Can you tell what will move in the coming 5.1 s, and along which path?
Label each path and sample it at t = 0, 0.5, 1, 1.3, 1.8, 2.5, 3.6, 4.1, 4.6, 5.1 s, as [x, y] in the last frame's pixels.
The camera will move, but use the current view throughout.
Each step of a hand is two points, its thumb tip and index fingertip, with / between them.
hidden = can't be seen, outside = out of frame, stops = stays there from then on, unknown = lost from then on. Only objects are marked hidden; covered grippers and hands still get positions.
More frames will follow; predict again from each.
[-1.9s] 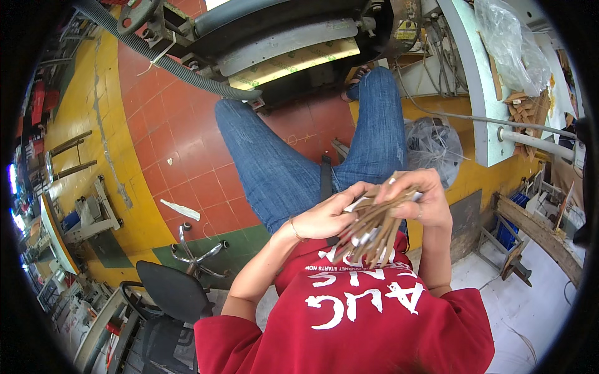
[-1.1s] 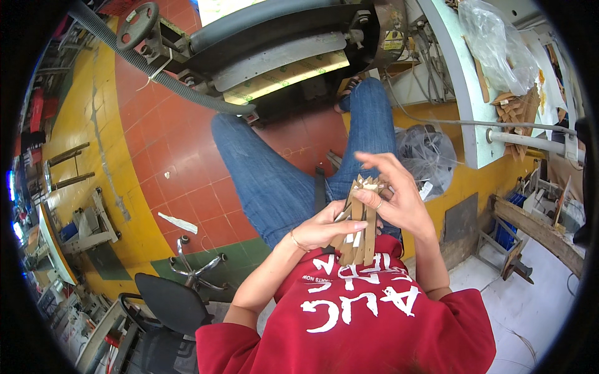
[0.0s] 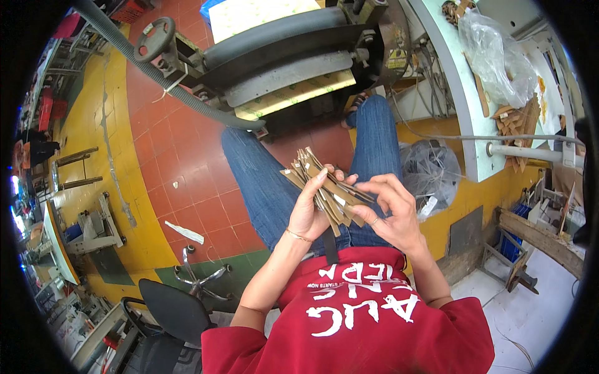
bundle of brown leather strips: [327, 190] [322, 174] [323, 180] [322, 173] [328, 175] [344, 129] [440, 18] [449, 14] [458, 27] [442, 26]
white backing paper scraps: hidden [403, 192] [393, 184] [387, 179] [389, 203] hidden hidden [516, 65] stops
left hand: [322, 174]/[333, 169] [316, 157]/[326, 153] [324, 161]/[332, 160] [319, 153]/[328, 156] [331, 157]/[338, 160] [353, 122]/[361, 125] outside/[444, 3] outside outside/[455, 12] outside/[445, 7]
right hand: [355, 212]/[362, 190] [407, 171]/[401, 169] [355, 192]/[356, 177] [395, 168]/[392, 173] [377, 173]/[363, 173] [373, 153]/[373, 147] [509, 61]/[514, 51] [483, 61]/[489, 57] [487, 61]/[494, 61] [504, 69]/[508, 71]

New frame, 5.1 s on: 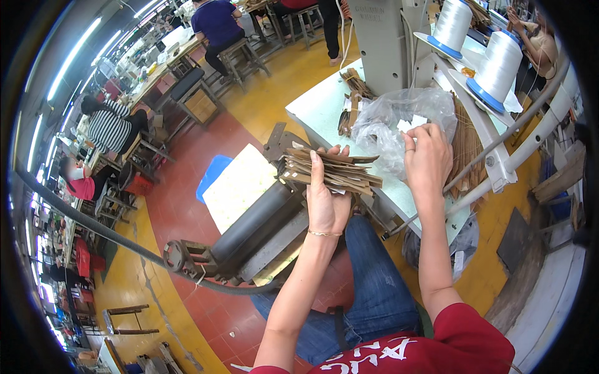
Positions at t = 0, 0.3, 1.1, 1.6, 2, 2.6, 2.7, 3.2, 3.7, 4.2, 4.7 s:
bundle of brown leather strips: [330, 171] [332, 174] [320, 190] [325, 194] [321, 203] [317, 217] [319, 218] [319, 218] [316, 223] [308, 246] [311, 259]
left hand: [309, 156]/[325, 150] [308, 160]/[326, 152] [295, 178]/[317, 164] [299, 182]/[319, 175] [302, 189]/[317, 178] [309, 207]/[322, 194] [313, 209]/[325, 198] [312, 208]/[326, 199] [295, 210]/[309, 203] [300, 232]/[313, 223] [299, 245]/[320, 234]
right hand: [410, 137]/[415, 133] [385, 165]/[386, 156] [366, 205]/[362, 195] [374, 191]/[374, 185] [406, 137]/[411, 135] [347, 238]/[345, 230] [350, 238]/[347, 230] [352, 231]/[350, 224] [417, 137]/[425, 135] [334, 278]/[323, 240] [340, 274]/[310, 271]

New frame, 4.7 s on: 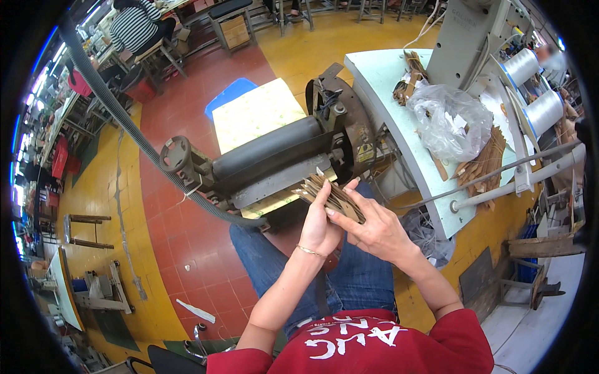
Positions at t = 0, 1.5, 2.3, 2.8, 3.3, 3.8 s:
bundle of brown leather strips: [332, 199] [314, 253] [306, 254] [306, 256] [302, 252] [305, 256]
left hand: [326, 181]/[348, 178] [303, 240]/[315, 236] [289, 252]/[304, 248] [303, 256]/[314, 252] [266, 231]/[283, 227] [290, 234]/[300, 232]
right hand: [355, 224]/[332, 210] [338, 258]/[338, 245] [333, 265]/[341, 240] [339, 262]/[348, 228] [451, 138]/[459, 128] [465, 112]/[473, 106]

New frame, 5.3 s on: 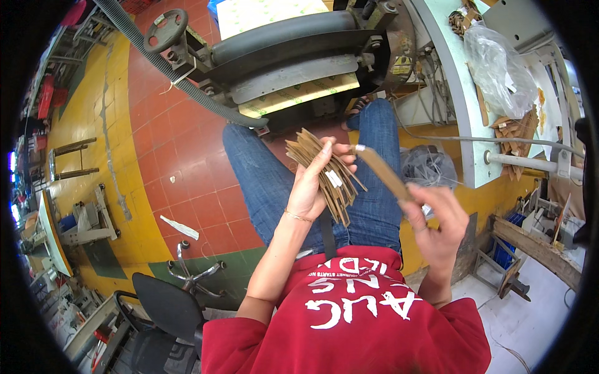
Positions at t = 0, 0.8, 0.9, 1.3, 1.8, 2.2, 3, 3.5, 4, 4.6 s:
bundle of brown leather strips: [325, 174] [335, 172] [335, 173] [335, 172] [337, 170] [318, 167] [334, 163] [332, 166] [335, 221] [342, 245]
left hand: [326, 148]/[335, 141] [337, 146]/[341, 137] [337, 147]/[341, 138] [339, 147]/[339, 139] [335, 143]/[340, 138] [307, 137]/[315, 134] [327, 134]/[332, 131] [326, 137]/[333, 135] [347, 220]/[356, 202] [351, 254]/[371, 230]
right hand: [404, 201]/[410, 183] [369, 188]/[370, 165] [371, 187]/[370, 168] [371, 184]/[370, 171] [378, 167]/[383, 165] [539, 103]/[540, 101] [437, 120]/[446, 105] [393, 149]/[396, 147] [513, 68]/[531, 76] [341, 236]/[327, 222]

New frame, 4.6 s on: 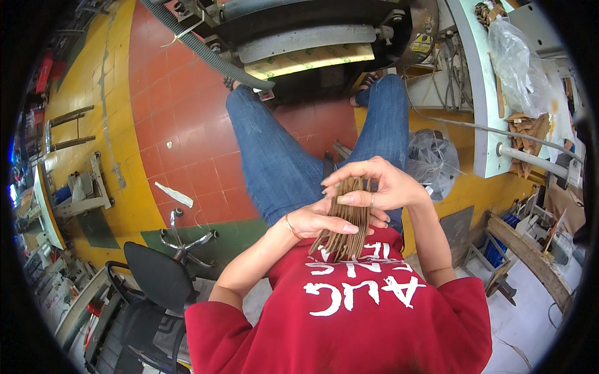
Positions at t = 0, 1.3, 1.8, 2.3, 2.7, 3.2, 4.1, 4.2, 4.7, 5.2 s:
bundle of brown leather strips: [347, 220] [346, 221] [341, 218] [350, 192] [316, 143] [285, 140] [303, 126] [302, 124] [327, 135] [352, 128]
clear plastic bag of paper scraps: [519, 68] [519, 68] [519, 68] [519, 68] [519, 68] [527, 81] [534, 78] stops
single brown leather strip: [499, 95] [499, 95] [499, 95] [499, 95] [499, 95] [499, 95] [498, 83] [488, 111] [367, 146] [367, 129]
left hand: [356, 230]/[378, 207] [361, 218]/[366, 216] [354, 219]/[358, 213] [360, 197]/[365, 192] [338, 157]/[341, 150] [309, 148]/[308, 144] [327, 148]/[343, 126] [326, 149]/[346, 122] [358, 160]/[362, 121] [380, 152]/[377, 134]
right hand: [348, 209]/[333, 194] [344, 197]/[325, 184] [328, 202]/[332, 193] [337, 173]/[346, 157] [481, 45]/[481, 41] [506, 107]/[507, 102] [506, 82]/[502, 80] [498, 94]/[493, 89] [379, 143]/[393, 106] [394, 131]/[405, 111]

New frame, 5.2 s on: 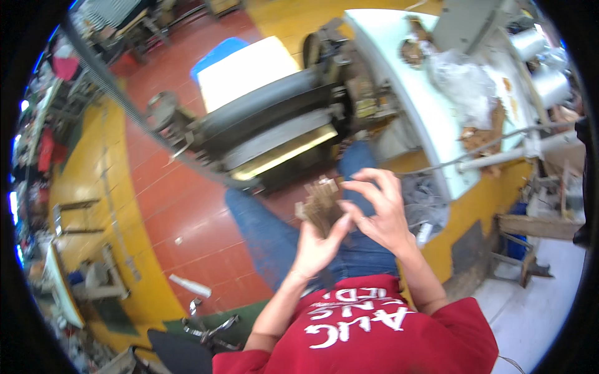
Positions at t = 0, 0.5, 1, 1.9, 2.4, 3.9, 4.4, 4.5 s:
bundle of brown leather strips: [322, 207] [320, 210] [316, 219] [302, 228] [298, 211] [302, 207] [308, 210] [309, 210]
single brown leather strip: [333, 204] [333, 191] [339, 199] [332, 205] [321, 200] [316, 190] [321, 190] [322, 190]
thin rubber band: hidden hidden hidden [360, 185] [335, 213] [338, 203] [342, 199] [342, 201]
left hand: [348, 219]/[343, 204] [336, 220]/[327, 195] [338, 226]/[329, 207] [333, 228]/[313, 205] [333, 220]/[330, 214] [333, 204]/[324, 194] [334, 206]/[324, 199] [336, 205]/[326, 203]
right hand: [352, 199]/[356, 181] [452, 118]/[454, 119] [453, 105]/[456, 106] [364, 178]/[356, 167] [344, 218]/[345, 196] [348, 207]/[352, 175] [351, 204]/[368, 163] [352, 204]/[369, 162]

